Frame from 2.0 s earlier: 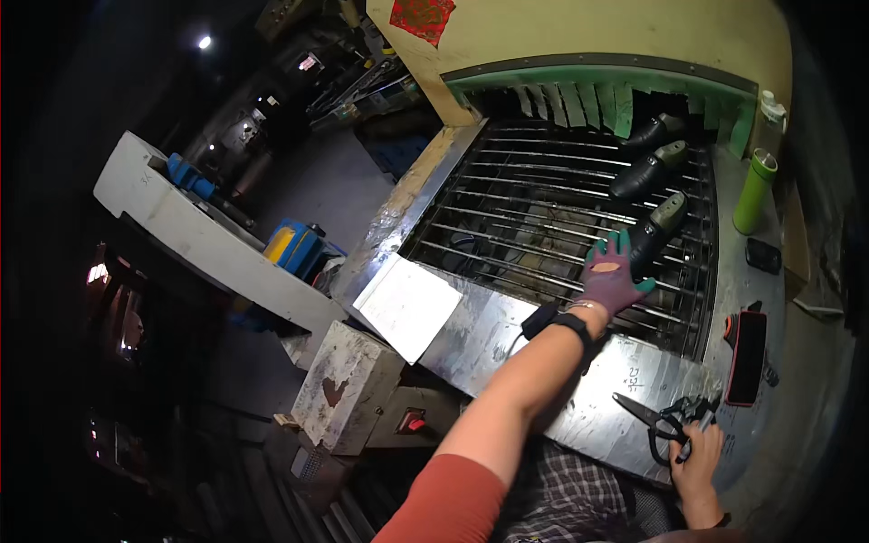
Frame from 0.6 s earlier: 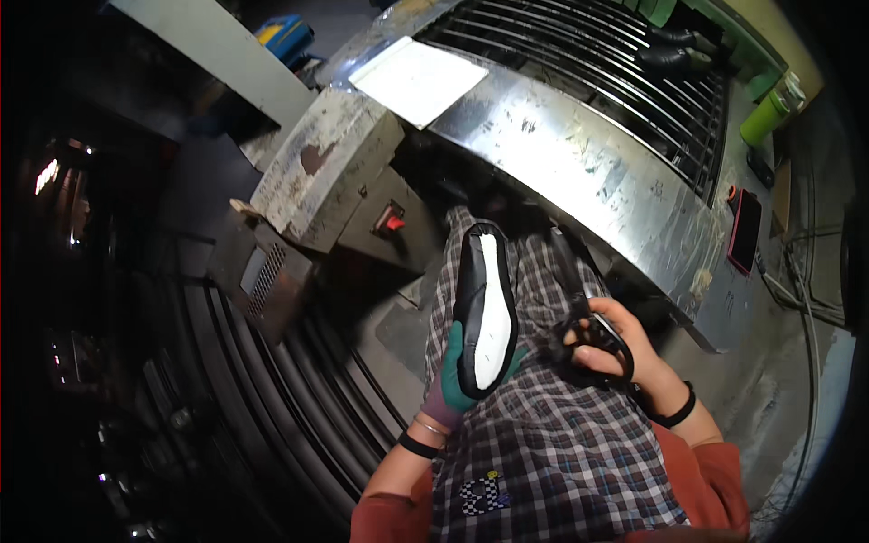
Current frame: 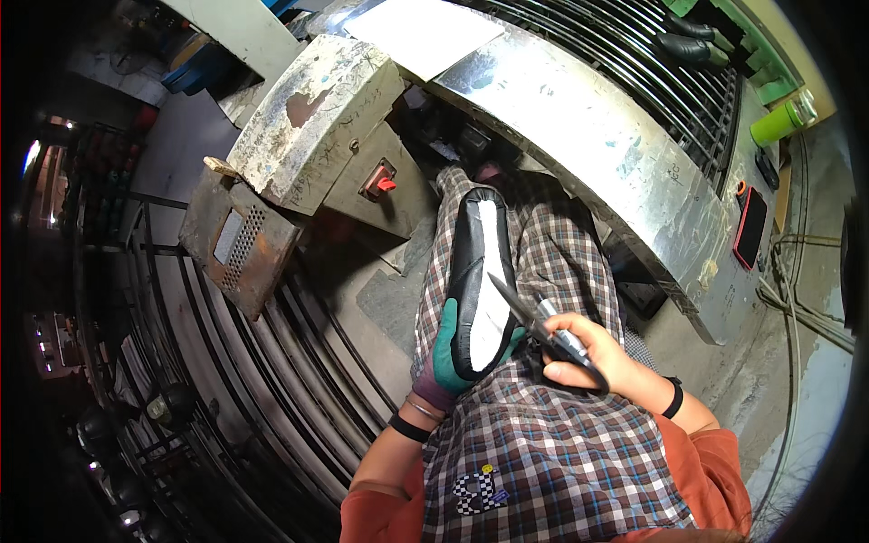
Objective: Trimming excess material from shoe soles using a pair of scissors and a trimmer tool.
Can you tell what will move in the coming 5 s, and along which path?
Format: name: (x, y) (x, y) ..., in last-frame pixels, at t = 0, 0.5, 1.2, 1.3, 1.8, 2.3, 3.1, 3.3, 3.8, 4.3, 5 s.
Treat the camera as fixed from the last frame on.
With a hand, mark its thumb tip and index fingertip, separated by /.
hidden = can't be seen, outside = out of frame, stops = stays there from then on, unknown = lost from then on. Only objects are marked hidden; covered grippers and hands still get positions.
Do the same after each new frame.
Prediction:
black-handled scissors: (543, 334) (532, 370) (518, 346) (514, 345) (520, 346) (512, 349) (545, 328) (548, 327) (548, 313) (532, 322) (534, 335)
silver and black marker pen: (562, 333) (557, 351) (539, 335) (539, 332) (555, 350) (546, 352) (578, 334) (583, 324) (572, 302) (572, 318) (573, 333)
left hand: (449, 303)/(489, 293) (447, 301)/(492, 297) (449, 310)/(493, 312) (448, 305)/(492, 307) unknown
right hand: (546, 370)/(541, 330) (542, 400)/(531, 357) (529, 372)/(515, 340) (524, 370)/(510, 337) (530, 379)/(523, 339) (521, 379)/(512, 342) (564, 353)/(546, 311) (594, 334)/(559, 313) (593, 321)/(559, 309) (576, 337)/(549, 314) (562, 352)/(540, 327)

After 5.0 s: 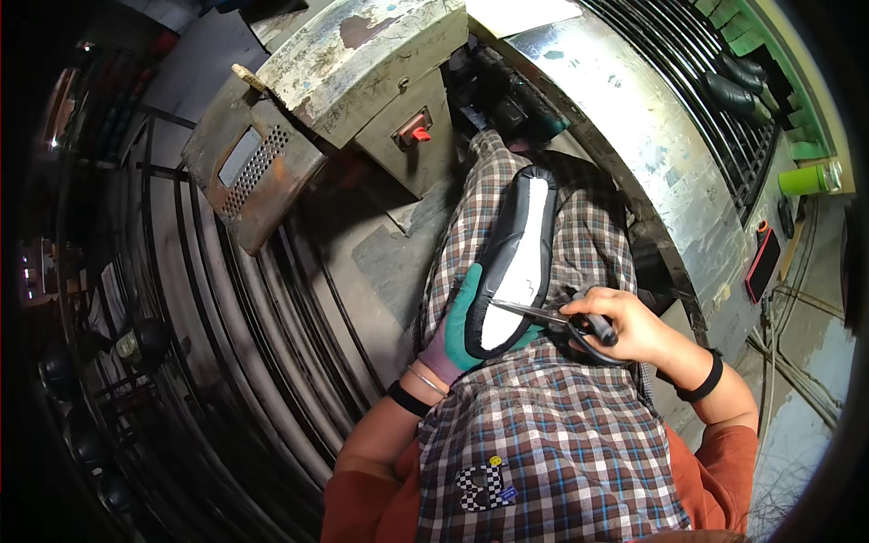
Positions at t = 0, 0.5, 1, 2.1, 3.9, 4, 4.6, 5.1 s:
black-handled scissors: (559, 320) (641, 238) (547, 292) (533, 285) (704, 258) (702, 252) (708, 252) (683, 245)
silver and black marker pen: (599, 324) (661, 257) (564, 289) (558, 292) (711, 277) (709, 274) (717, 273) (692, 271)
black shoe on green last: (513, 262) (552, 247) (486, 291) (145, 275) hidden hidden hidden hidden
black shoe on green last: (737, 99) (737, 99) (737, 99) (737, 99) (737, 99) (737, 99) (732, 121) (562, 225)
left hand: (472, 269)/(519, 265) (499, 328)/(501, 270) (492, 292)/(493, 270) (137, 267)/(122, 284) (687, 118)/(677, 67) (696, 122)/(687, 71) (734, 118)/(718, 124) (502, 272)/(523, 273)
right hand: (584, 343)/(569, 312) (633, 254)/(623, 232) (537, 303)/(532, 266) (536, 308)/(539, 279) (698, 275)/(719, 255) (695, 275)/(715, 255) (703, 273)/(721, 253) (677, 272)/(695, 240)

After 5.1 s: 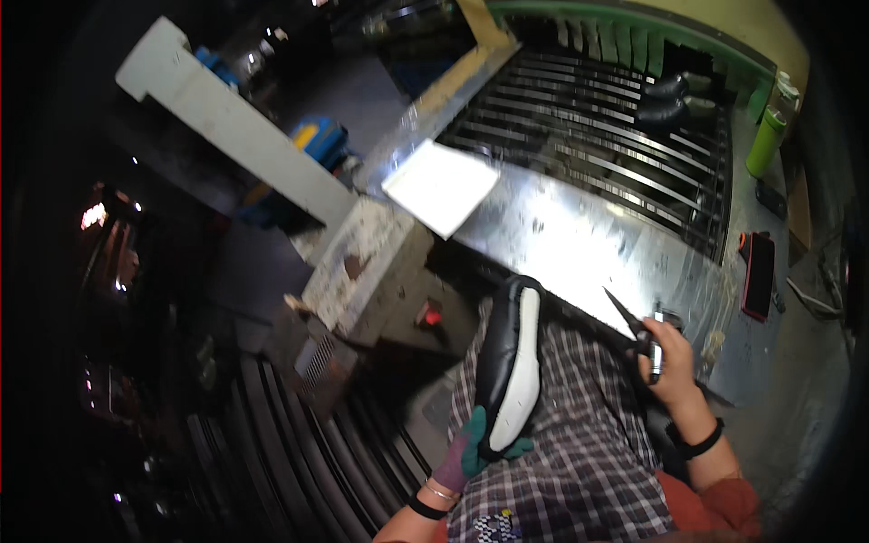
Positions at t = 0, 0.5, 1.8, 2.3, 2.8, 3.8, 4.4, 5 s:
black-handled scissors: (638, 330) (531, 413) (544, 423) (535, 421) (539, 419) (530, 435) stops
silver and black marker pen: (656, 348) (558, 420) (568, 419) (559, 411) (559, 407) (546, 425) (555, 430) (548, 428)
black shoe on green last: (511, 367) (483, 400) (483, 407) (486, 408) stops
left hand: (476, 409)/(511, 403) (458, 433)/(500, 415) (456, 431)/(502, 420) (457, 428)/(503, 420) (460, 426)/(504, 417) (469, 429)/(505, 419) (464, 428)/(500, 418) (465, 436)/(495, 420)
right hand: (642, 355)/(648, 320) (534, 430)/(528, 409) (583, 436)/(546, 414) (580, 421)/(540, 412) (581, 418)/(542, 409) (568, 442)/(535, 431) (580, 445)/(538, 434) (570, 445)/(541, 434)

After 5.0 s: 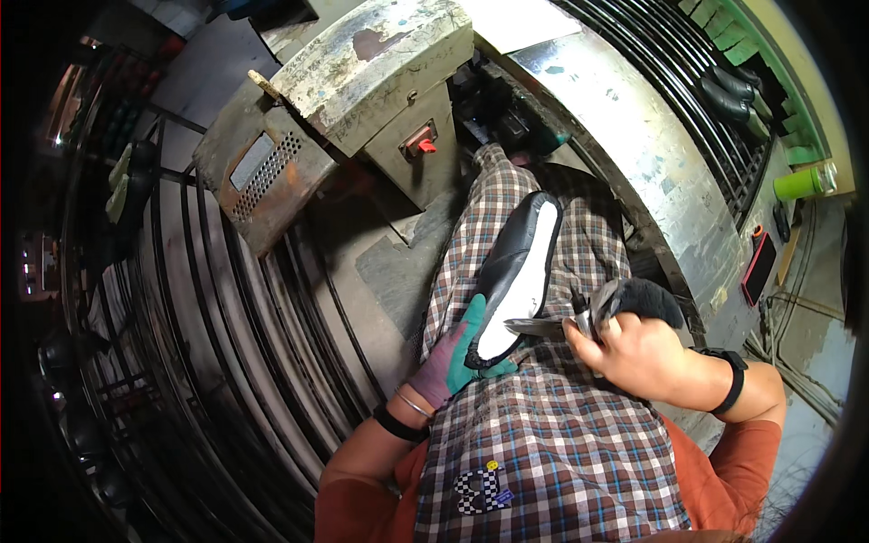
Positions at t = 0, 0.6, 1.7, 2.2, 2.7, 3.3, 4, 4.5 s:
black-handled scissors: (565, 326) (559, 325) (522, 299) (543, 285) (594, 273) (703, 266) stops
silver and black marker pen: (584, 320) (589, 325) (545, 306) (564, 292) (615, 284) (711, 286) stops
black shoe on green last: (516, 280) (514, 278) (478, 303) (159, 321) hidden hidden hidden hidden
black shoe on green last: (733, 106) (733, 106) (733, 106) (733, 106) (733, 106) (733, 106) (733, 134) (624, 200)
left hand: (467, 308)/(497, 294) (464, 293)/(510, 293) (464, 303)/(473, 283) (163, 317)/(163, 302) (138, 243)/(131, 238) (669, 113)/(661, 54) (721, 136)/(707, 129) (560, 267)/(548, 247)
right hand: (605, 348)/(575, 326) (594, 340)/(572, 316) (523, 325)/(521, 288) (543, 312)/(545, 280) (599, 300)/(607, 266) (695, 286)/(715, 268) (695, 284)/(716, 264) (697, 284)/(715, 259)

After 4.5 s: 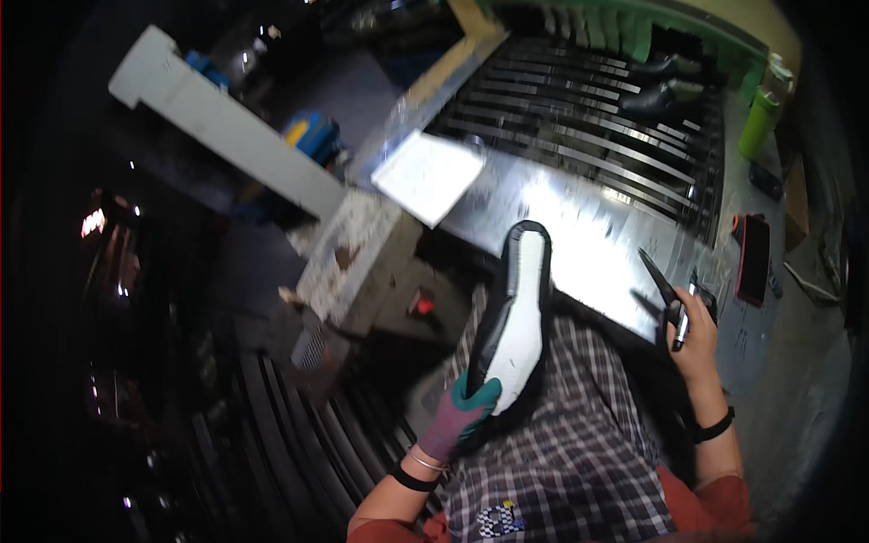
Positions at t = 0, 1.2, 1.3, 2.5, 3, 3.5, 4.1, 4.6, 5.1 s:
black-handled scissors: (671, 299) (516, 410) (517, 410) (525, 407) (523, 415) (526, 406) (553, 392) (534, 383) (506, 382)
silver and black marker pen: (684, 315) (545, 416) (546, 415) (548, 403) (535, 398) (552, 399) (561, 374) (554, 385) (525, 380)
black shoe on green last: (513, 319) (491, 384) (490, 384) (486, 389) (482, 389) (479, 389) (475, 391) (491, 404) (384, 460)
left hand: (498, 381)/(497, 366) (488, 442)/(490, 425) (487, 441)/(490, 425) (486, 445)/(489, 425) (491, 448)/(488, 418) (484, 448)/(487, 417) (480, 451)/(477, 416) (498, 416)/(474, 397) (387, 463)/(397, 441)
right hand: (672, 325)/(676, 293) (520, 433)/(515, 411) (521, 433)/(516, 411) (547, 425)/(526, 402) (562, 412)/(527, 408) (557, 414)/(531, 394) (555, 384)/(537, 360) (530, 404)/(528, 373) (507, 402)/(500, 372)

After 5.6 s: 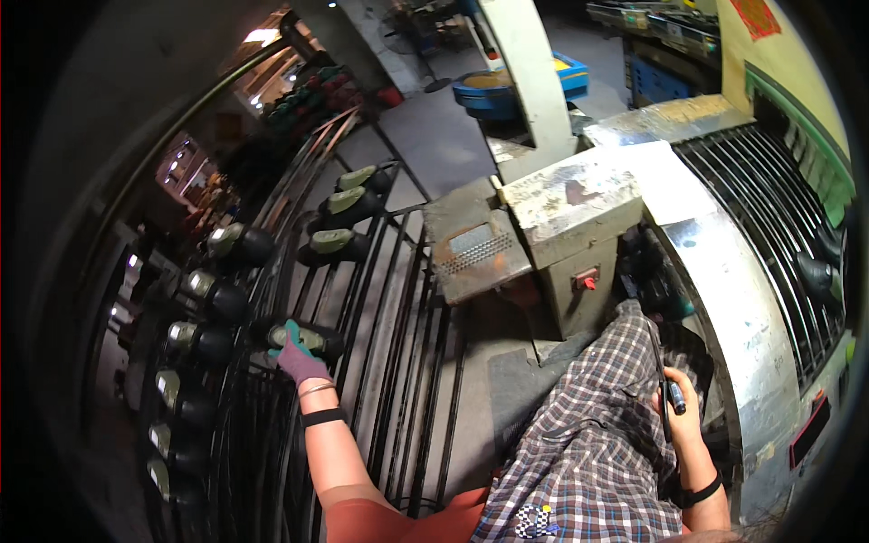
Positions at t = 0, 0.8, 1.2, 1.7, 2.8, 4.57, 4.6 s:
black-handled scissors: (663, 386) (760, 421) (755, 432) (761, 430) (632, 407) (630, 431) (630, 433)
silver and black marker pen: (675, 394) (763, 439) (759, 450) (764, 446) (650, 425) (654, 435) (655, 436)
black shoe on green last: (299, 339) hidden hidden hidden (327, 343) stops
black shoe on green last: (819, 280) (819, 280) (819, 280) (815, 290) (611, 382) stops
left hand: (289, 322)/(281, 336) (728, 265)/(728, 209) (797, 302)/(812, 252) (804, 296)/(790, 326) (577, 434)/(586, 424) stops
right hand: (654, 398)/(663, 373) (750, 440)/(770, 423) (743, 450)/(763, 436) (752, 450)/(775, 429) (630, 426)/(627, 405) (648, 455)/(642, 423) (652, 459)/(642, 425)

